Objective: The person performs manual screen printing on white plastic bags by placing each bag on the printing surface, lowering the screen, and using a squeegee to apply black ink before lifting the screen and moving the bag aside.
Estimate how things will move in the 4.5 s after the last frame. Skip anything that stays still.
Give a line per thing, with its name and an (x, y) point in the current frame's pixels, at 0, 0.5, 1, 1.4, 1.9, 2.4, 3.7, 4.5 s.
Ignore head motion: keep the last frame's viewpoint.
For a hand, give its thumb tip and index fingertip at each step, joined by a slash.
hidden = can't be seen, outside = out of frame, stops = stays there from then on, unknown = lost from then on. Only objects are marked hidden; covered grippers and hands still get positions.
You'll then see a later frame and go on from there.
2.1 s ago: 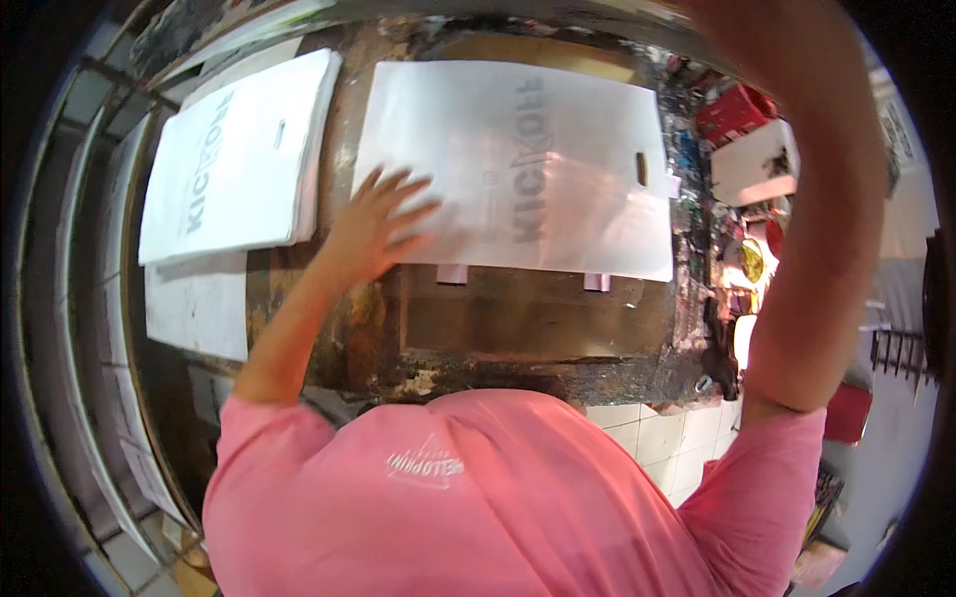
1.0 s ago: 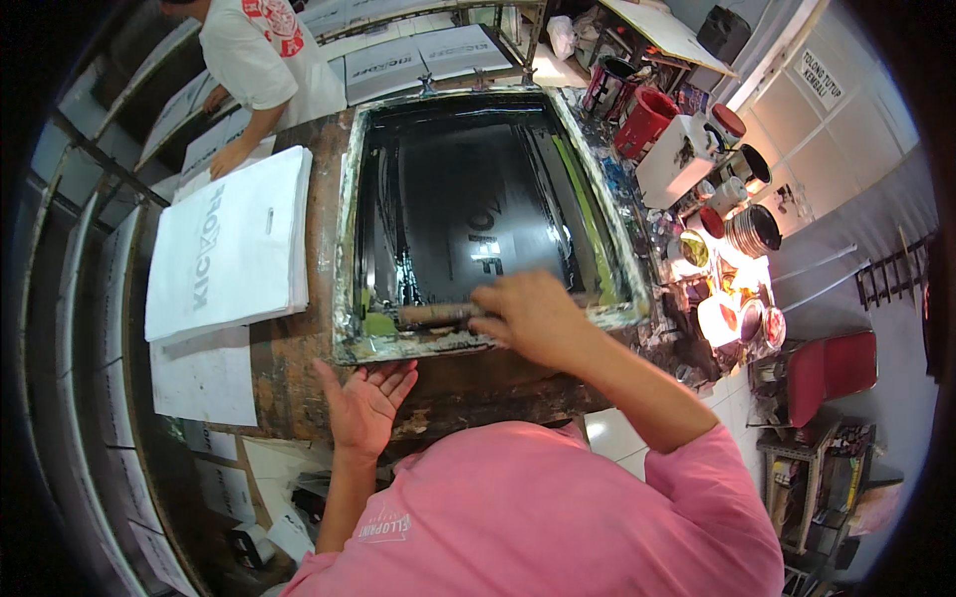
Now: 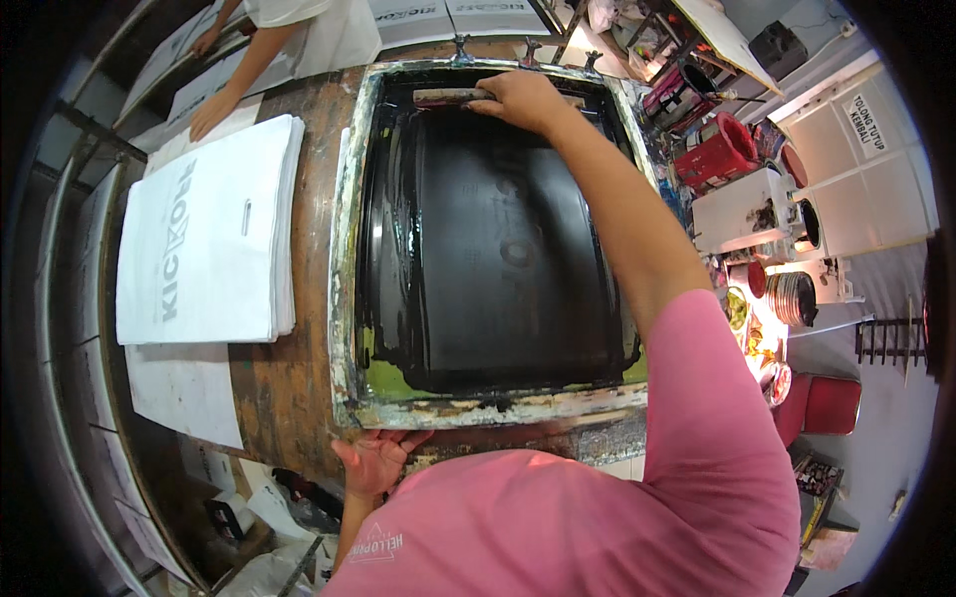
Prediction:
screen printing frame: (500, 242) (523, 264) (571, 289) (573, 95) (490, 70) (433, 132) (502, 235) (518, 263)
wooden squeegee: (497, 100) (545, 372) (616, 182) outside outside (632, 14) (510, 114) (542, 387)
white plastic bag: hidden hidden (549, 418) (530, 270) (526, 287) (297, 275) (227, 120) (227, 120)
left hand: (324, 446)/(382, 406) (318, 437)/(379, 407) (438, 362)/(376, 306) (441, 359)/(384, 321) (354, 285)/(356, 248) (141, 280)/(143, 261) (324, 437)/(390, 398) (304, 432)/(373, 415)
right hand: (469, 107)/(484, 91) (517, 384)/(541, 347) (661, 212)/(697, 194) outside/(750, 65) unknown

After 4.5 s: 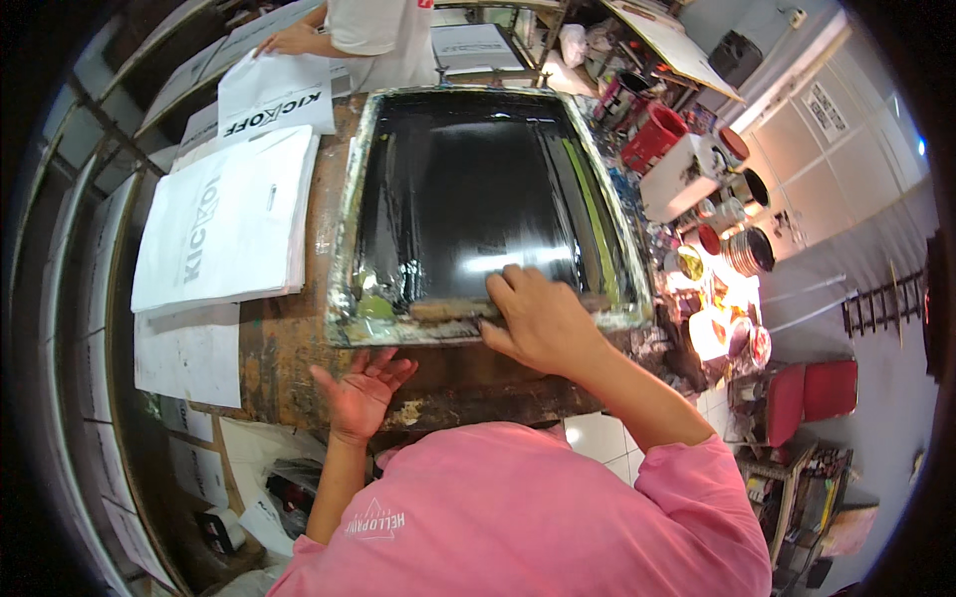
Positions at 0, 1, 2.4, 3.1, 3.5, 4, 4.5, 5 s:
screen printing frame: (481, 209) (459, 53) (407, 189) (474, 211) (474, 212) (473, 210) (484, 168) (454, 69)
wooden squeegee: (508, 307) hidden (501, 202) (490, 285) (481, 140) (503, 273) (501, 144) (480, 19)
white plastic bag: hidden (474, 218) (253, 213) (253, 213) (253, 213) (253, 213) (253, 213) hidden
white plastic bag: hidden hidden (478, 274) (478, 274) (478, 274) (478, 274) (478, 274) (475, 221)
left hand: (302, 371)/(365, 348) (427, 267)/(389, 229) (310, 321)/(354, 260) (334, 367)/(388, 351) (320, 383)/(382, 356) (314, 377)/(375, 353) (268, 315)/(346, 224) (442, 329)/(382, 284)
right hand: (483, 320)/(501, 289) outside/(539, 1) (524, 200)/(526, 123) (478, 310)/(477, 282) (460, 148)/(472, 137) (484, 286)/(500, 271) (491, 149)/(531, 138) outside/(541, 30)

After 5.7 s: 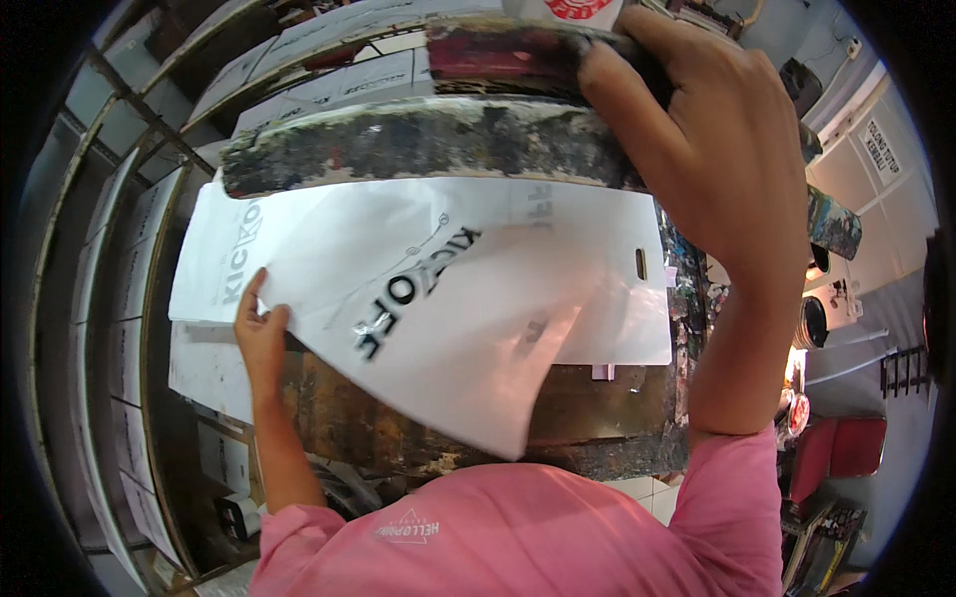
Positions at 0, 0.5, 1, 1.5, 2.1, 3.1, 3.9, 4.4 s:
screen printing frame: (515, 137) (496, 160) (507, 168) (540, 224) (536, 262) (534, 269) (521, 275) (523, 235)
wooden squeegee: (575, 63) (585, 85) (585, 124) (585, 160) (541, 172) (546, 342) (557, 367) (552, 172)
white plastic bag: (426, 298) (291, 263) (296, 254) (296, 254) (296, 254) (296, 254) (296, 254) hidden
left hand: (281, 313)/(264, 272) (192, 240)/(167, 219) (434, 364)/(449, 349) (455, 386)/(447, 314) (367, 403)/(432, 387) (366, 398)/(436, 387) (337, 398)/(420, 379) (468, 377)/(415, 329)
right hand: (597, 70)/(630, 55) (589, 91)/(646, 94) (592, 74)/(633, 131) (583, 162)/(631, 135) (533, 179)/(523, 161) (526, 356)/(535, 336) (526, 386)/(545, 356) (554, 191)/(601, 161)

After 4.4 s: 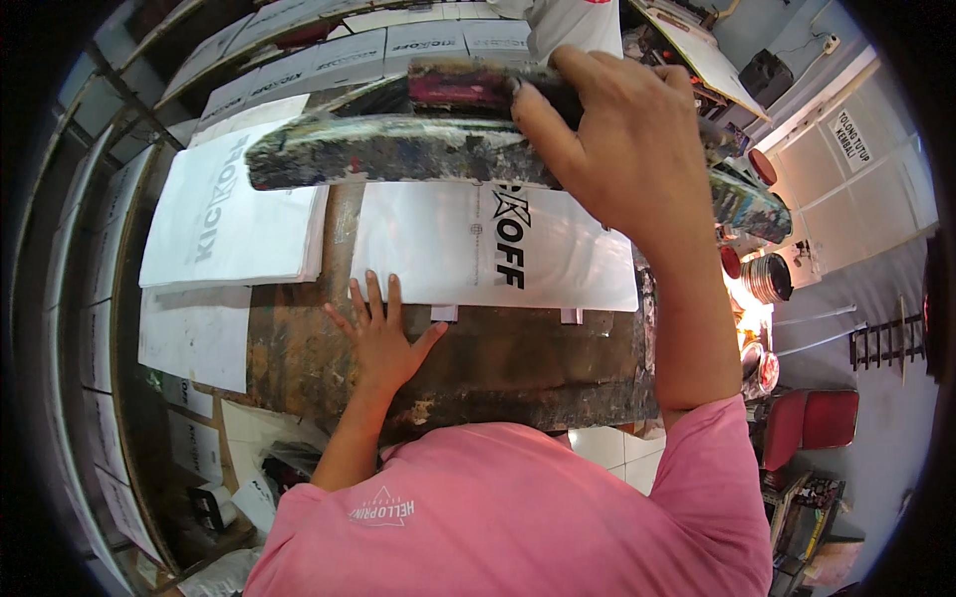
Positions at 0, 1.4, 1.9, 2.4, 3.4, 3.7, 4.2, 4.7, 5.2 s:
screen printing frame: (500, 142) (456, 107) (493, 214) (497, 215) (504, 221) (520, 189) (489, 117) (497, 59) (489, 80)
wooden squeegee: (526, 90) (540, 54) (519, 318) (507, 226) (528, 312) (543, 186) (522, 69) (541, 7) (547, 36)
white plastic bag: (496, 242) (277, 213) (258, 202) (258, 202) (258, 202) (258, 202) hidden hidden hidden
white plastic bag: hidden (426, 224) (426, 224) (426, 224) (426, 224) (426, 224) (499, 230) (508, 188) (354, 232)
left hand: (438, 324)/(386, 278) (252, 176)/(227, 150) (342, 331)/(406, 324) (343, 365)/(402, 356) (319, 361)/(390, 348) (242, 328)/(359, 249) (441, 322)/(388, 273) (409, 225)/(388, 184) (210, 237)/(203, 208)
right hand: (529, 100)/(568, 86) (557, 57)/(581, 26) (507, 339)/(511, 311) (489, 242)/(495, 220) (504, 324)/(518, 303) (528, 201)/(565, 182) (542, 60)/(602, 83) (556, 14)/(592, 16) (563, 38)/(602, 44)

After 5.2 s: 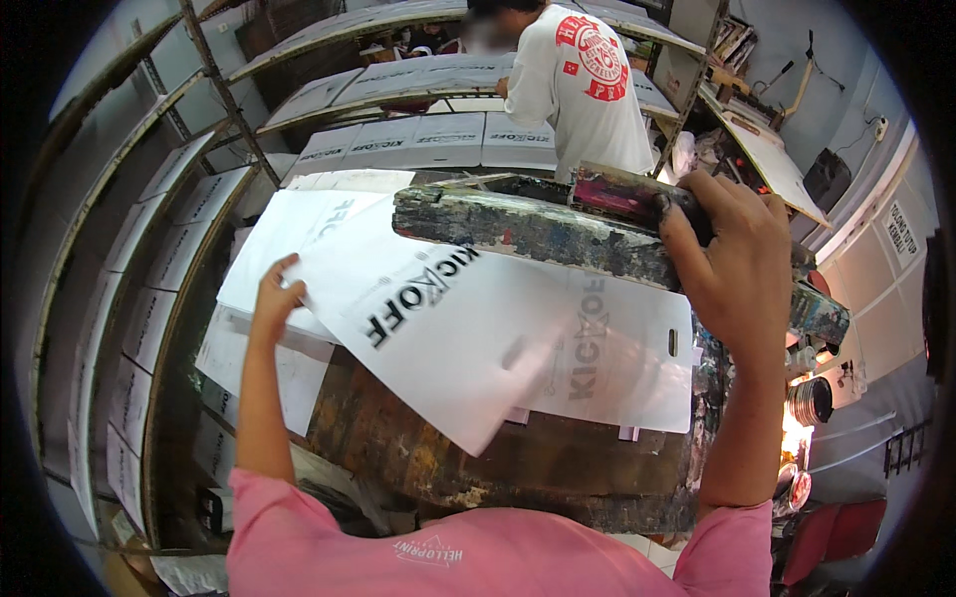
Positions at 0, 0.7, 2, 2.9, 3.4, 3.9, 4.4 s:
screen printing frame: (605, 236) (587, 322) (580, 336) (601, 312) (586, 223) (569, 225) (579, 246)
wooden squeegee: (657, 201) (621, 369) (583, 407) (625, 315) (640, 176) (648, 186) (643, 217)
white plastic bag: (441, 321) (320, 298) (320, 298) (320, 298) hidden hidden hidden
white plastic bag: (605, 351) (605, 351) (605, 351) (605, 351) (582, 324) (479, 322) (346, 279)
left hand: (300, 288)/(297, 257) (411, 394)/(457, 374) (408, 418)/(460, 421) (499, 415)/(465, 350) (529, 381)/(497, 337) (343, 318)/(335, 278) (235, 260)/(221, 228)
right hand: (671, 210)/(698, 211) (605, 387)/(621, 330) (558, 420)/(571, 402) (609, 330)/(643, 313) (654, 192)/(676, 161) (669, 194)/(685, 173) (661, 227)/(679, 212)

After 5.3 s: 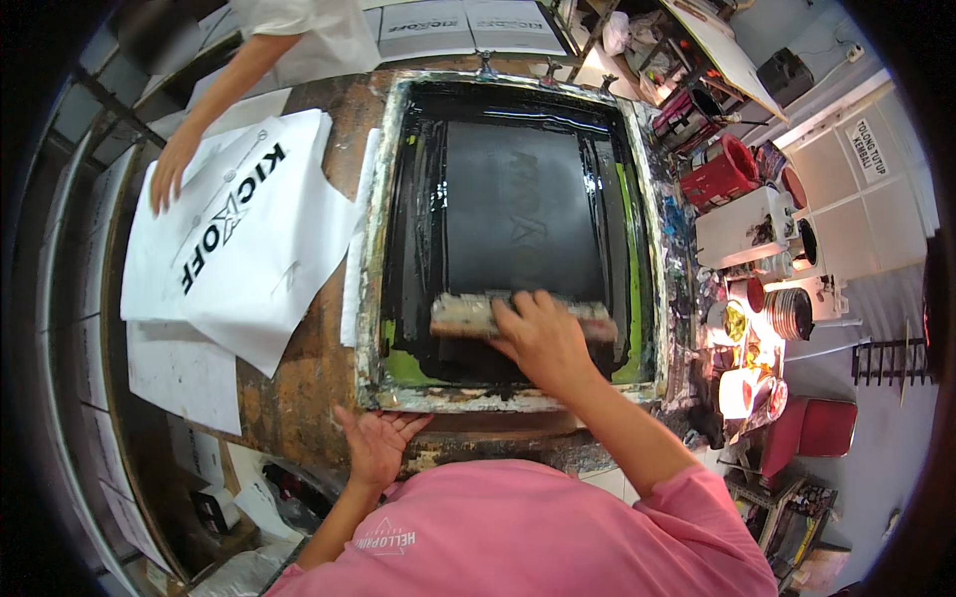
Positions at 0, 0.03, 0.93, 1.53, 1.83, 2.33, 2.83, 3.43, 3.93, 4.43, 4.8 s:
screen printing frame: (515, 239) (515, 239) (531, 245) (613, 238) (544, 145) (476, 56) (487, 95) (498, 244) (511, 235) (508, 241) (519, 248)
wooden squeegee: (523, 319) (522, 304) (546, 353) (631, 223) (635, 53) outside (634, 27) (570, 273) (524, 147) (513, 180) (526, 337)
white plastic bag: (499, 263) (499, 263) (499, 263) (499, 263) (499, 263) (500, 234) (293, 259) (233, 254) stops
left hand: (329, 407)/(399, 385) (328, 408)/(399, 387) (326, 408)/(389, 393) (454, 368)/(395, 301) (459, 373)/(394, 314) (368, 288)/(348, 256) (160, 284)/(147, 252) (269, 453)/(339, 316) (340, 393)/(395, 375) (336, 401)/(387, 380) (332, 395)/(393, 378)
right hand: (499, 342)/(500, 307) (499, 327)/(500, 292) (511, 366)/(522, 342) (593, 241)/(657, 220) (651, 66)/(686, 51) outside (669, 40)/(704, 17) (565, 298)/(598, 199) (510, 150)/(499, 130) (485, 193)/(496, 173) (496, 356)/(504, 326)

